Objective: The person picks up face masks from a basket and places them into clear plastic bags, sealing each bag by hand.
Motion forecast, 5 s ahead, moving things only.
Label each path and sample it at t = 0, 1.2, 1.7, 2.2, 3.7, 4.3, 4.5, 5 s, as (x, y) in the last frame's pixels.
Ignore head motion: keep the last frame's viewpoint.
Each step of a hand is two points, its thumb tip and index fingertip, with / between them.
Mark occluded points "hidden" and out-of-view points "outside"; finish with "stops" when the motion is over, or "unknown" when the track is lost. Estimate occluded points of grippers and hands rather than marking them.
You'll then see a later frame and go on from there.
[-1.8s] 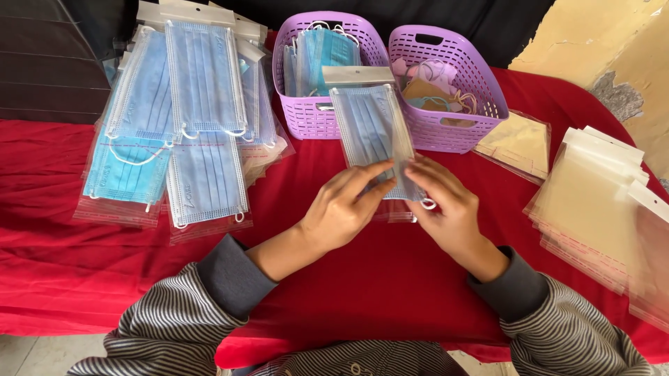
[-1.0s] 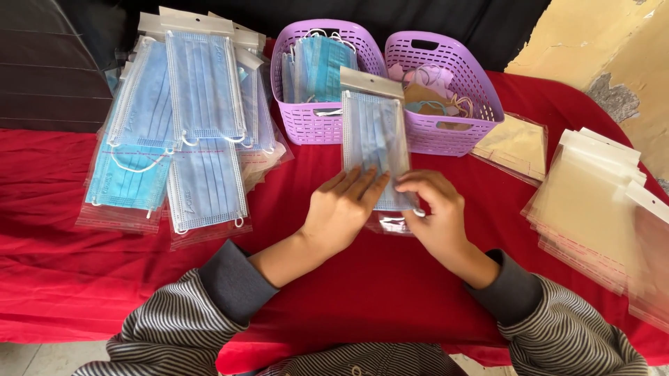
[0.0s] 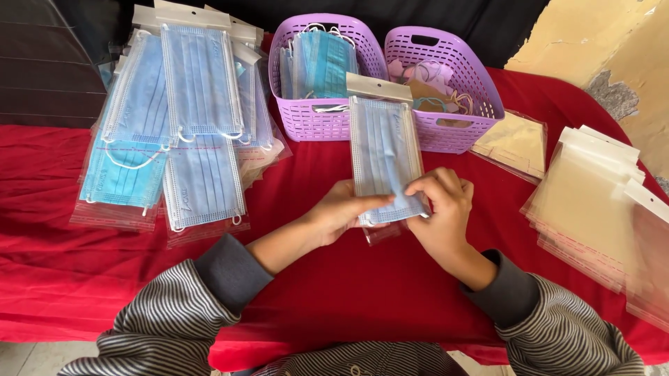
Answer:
pale blue face mask in clear bag: (385, 155) (216, 51) (195, 58) (200, 65) stops
clear plastic bag with white header: hidden (582, 204) (578, 201) (572, 185) (371, 183) (366, 185) (369, 184) (360, 166)
turquoise face mask: (324, 63) (324, 63) (324, 63) (324, 63) (324, 63) (321, 61) (327, 34) (367, 45)
left hand: (396, 200)/(391, 189) (248, 88)/(220, 75) (243, 120)/(220, 79) (238, 87)/(223, 76) (363, 194)/(364, 171) (363, 193)/(365, 171) (363, 197)/(364, 172) (346, 163)/(339, 138)
right hand: (411, 198)/(410, 196) (507, 149)/(500, 150) (560, 183)/(586, 166) (559, 174)/(585, 179) (344, 79)/(352, 83) (340, 89)/(352, 64) (358, 53)/(353, 43) (402, 77)/(396, 67)

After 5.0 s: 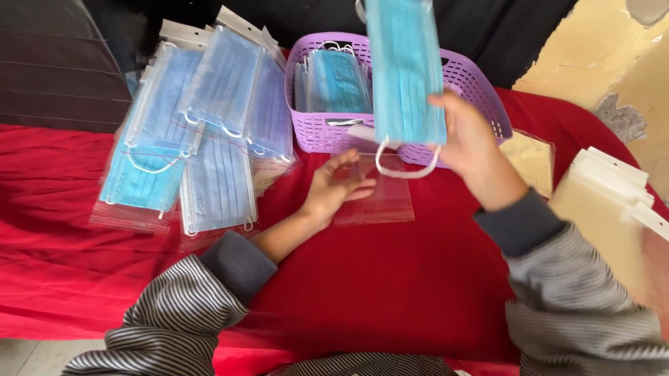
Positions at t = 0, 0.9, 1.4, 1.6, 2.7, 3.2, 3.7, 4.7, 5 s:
clear plastic bag with white header: (376, 180) (384, 191) (367, 157) (367, 153) (395, 166) (394, 181) (404, 183) (381, 140) (385, 141)
turquoise face mask: (405, 68) (455, 177) (430, 242) (428, 243) (409, 237) (408, 235) (421, 215) (400, 159) (399, 157)
left hand: (362, 175)/(356, 151) (381, 192)/(380, 157) (365, 167)/(346, 128) (365, 165)/(343, 126) (381, 184)/(349, 125) (382, 189)/(369, 139) (392, 201)/(387, 151) (387, 206)/(347, 143) (395, 198)/(343, 128)
right hand: (423, 96)/(416, 85) (472, 156)/(483, 139) (432, 205)/(431, 188) (428, 202)/(426, 188) (416, 196)/(409, 195) (408, 210)/(404, 214) (418, 203)/(422, 191) (425, 194)/(423, 188) (421, 196)/(420, 193)

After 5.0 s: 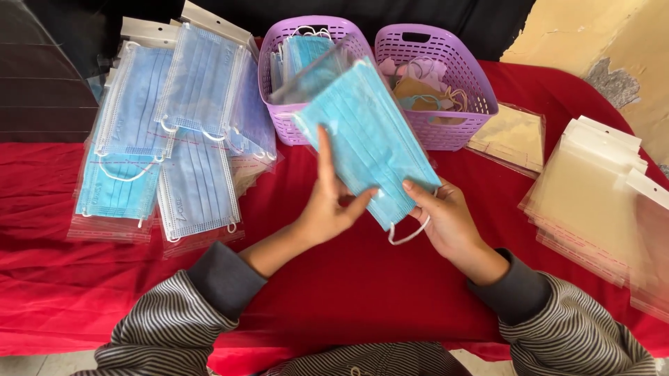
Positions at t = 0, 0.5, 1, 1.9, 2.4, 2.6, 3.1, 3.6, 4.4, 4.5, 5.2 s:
clear plastic bag with white header: (355, 127) (345, 117) (339, 116) (330, 127) (347, 136) (352, 137) (354, 140) (379, 133) (376, 135) (377, 133) (382, 132)
turquoise face mask: (368, 143) (362, 135) (356, 134) (335, 130) (351, 139) (357, 142) (359, 146) (382, 137) stops
left hand: (372, 185)/(311, 117) (372, 193)/(328, 129) (367, 190)/(329, 133) (352, 171)/(338, 119) (355, 179)/(354, 132) (358, 185)/(361, 140) (361, 189)/(366, 141) (383, 197)/(351, 133) (376, 197)/(385, 191) (367, 191)/(376, 188) (370, 212)/(381, 188)
right hand: (399, 180)/(400, 177) (400, 183)/(398, 187) (389, 199)/(386, 194) (408, 191)/(400, 179) (424, 184)/(415, 185) (417, 188)/(412, 186) (404, 194)/(404, 197) (420, 173)/(421, 180) (412, 178)/(392, 173) (412, 179)/(392, 175) (409, 179)/(400, 178)

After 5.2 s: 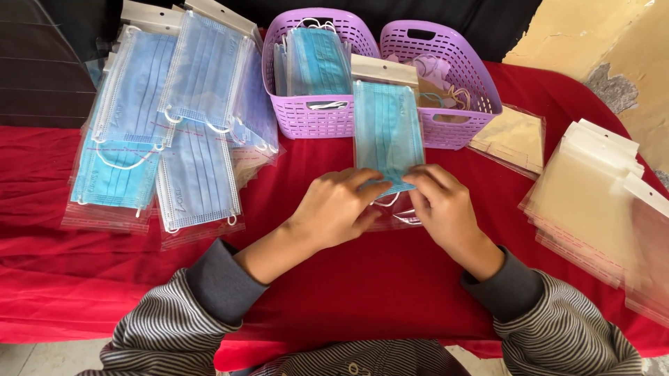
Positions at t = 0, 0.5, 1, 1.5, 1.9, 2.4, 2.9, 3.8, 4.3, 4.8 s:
clear plastic bag with white header: (388, 132) (388, 135) (363, 129) (377, 128) (376, 129) (376, 132) (389, 145) (388, 150) (373, 136) (187, 64)
turquoise face mask: (388, 137) (387, 139) (365, 133) (378, 131) (377, 133) (377, 136) (389, 148) (389, 153) (374, 140) (189, 67)
left hand: (373, 212)/(385, 188) (346, 184)/(357, 183) (361, 179)/(355, 185) (358, 183)/(359, 180) (359, 183)/(364, 173) (368, 193)/(374, 182) (375, 200)/(383, 190) (391, 193)/(343, 150) (374, 185)/(357, 157) (198, 110)/(162, 76)
right hand: (414, 180)/(404, 179) (393, 194)/(392, 188) (408, 178)/(370, 189) (391, 187)/(388, 179) (392, 221)/(395, 210) (392, 198)/(395, 195) (406, 209)/(404, 213) (407, 189)/(417, 205) (392, 208)/(392, 188) (565, 154)/(581, 149)

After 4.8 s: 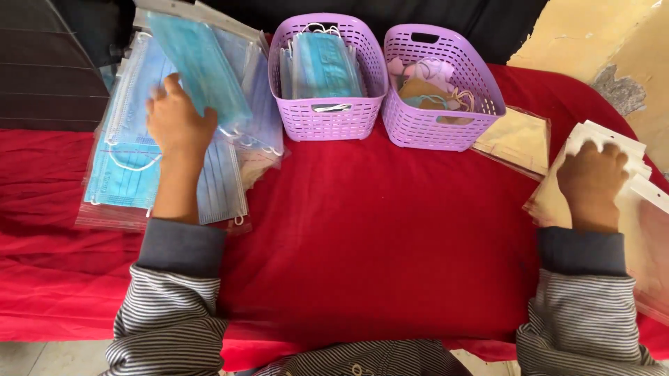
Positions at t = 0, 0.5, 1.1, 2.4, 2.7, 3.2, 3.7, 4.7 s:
clear plastic bag with white header: (197, 68) (211, 79) (215, 89) stops
turquoise face mask: (199, 71) (211, 82) (215, 93) stops
clear plastic bag with white header: (580, 190) (570, 181) (434, 160) (351, 143) (334, 124) (330, 115) (323, 116) (333, 123)
turquoise face mask: (324, 65) (324, 65) (324, 65) (324, 65) (324, 65) (324, 65) (351, 12) (415, 184)
left hand: (206, 112)/(173, 79) (246, 127)/(242, 102) (382, 187)/(389, 182) (354, 152)/(331, 131) (338, 142)/(314, 127) (336, 145)/(314, 124) (333, 145)/(311, 123) (340, 144)/(314, 124)
right hand: (570, 155)/(586, 149) (560, 179)/(564, 180) (428, 161)/(423, 157) (416, 160)/(411, 153) (378, 95)/(378, 91) (340, 91)/(357, 72) (384, 47)/(382, 34) (440, 151)/(448, 145)

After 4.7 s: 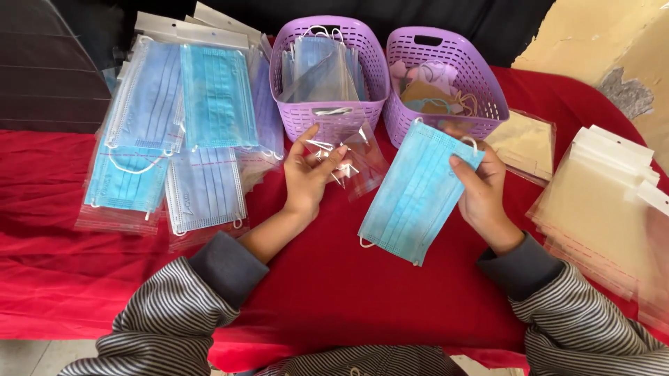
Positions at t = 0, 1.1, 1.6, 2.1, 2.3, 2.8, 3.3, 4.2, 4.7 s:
clear plastic bag with white header: (337, 127) (346, 125) (335, 122) (380, 163) (374, 156) (387, 172) (381, 178) (366, 152) (355, 139)
turquoise face mask: (420, 192) (399, 222) (403, 220) (388, 231) (388, 231) (402, 232) (395, 216) (371, 162) (359, 144)
left hand: (344, 148)/(317, 127) (345, 148)/(320, 121) (340, 141)/(320, 123) (376, 171)/(344, 123) (367, 166)/(336, 123) (378, 176)/(350, 125) (381, 182)/(362, 142) (377, 169)/(369, 155) (378, 166)/(370, 159)
right hand: (446, 156)/(454, 150) (420, 166)/(422, 165) (427, 163)/(428, 162) (401, 175)/(406, 170) (409, 177)/(405, 179) (415, 175)/(430, 171) (403, 193)/(413, 164) (400, 190)/(415, 163) (388, 195)/(392, 183)

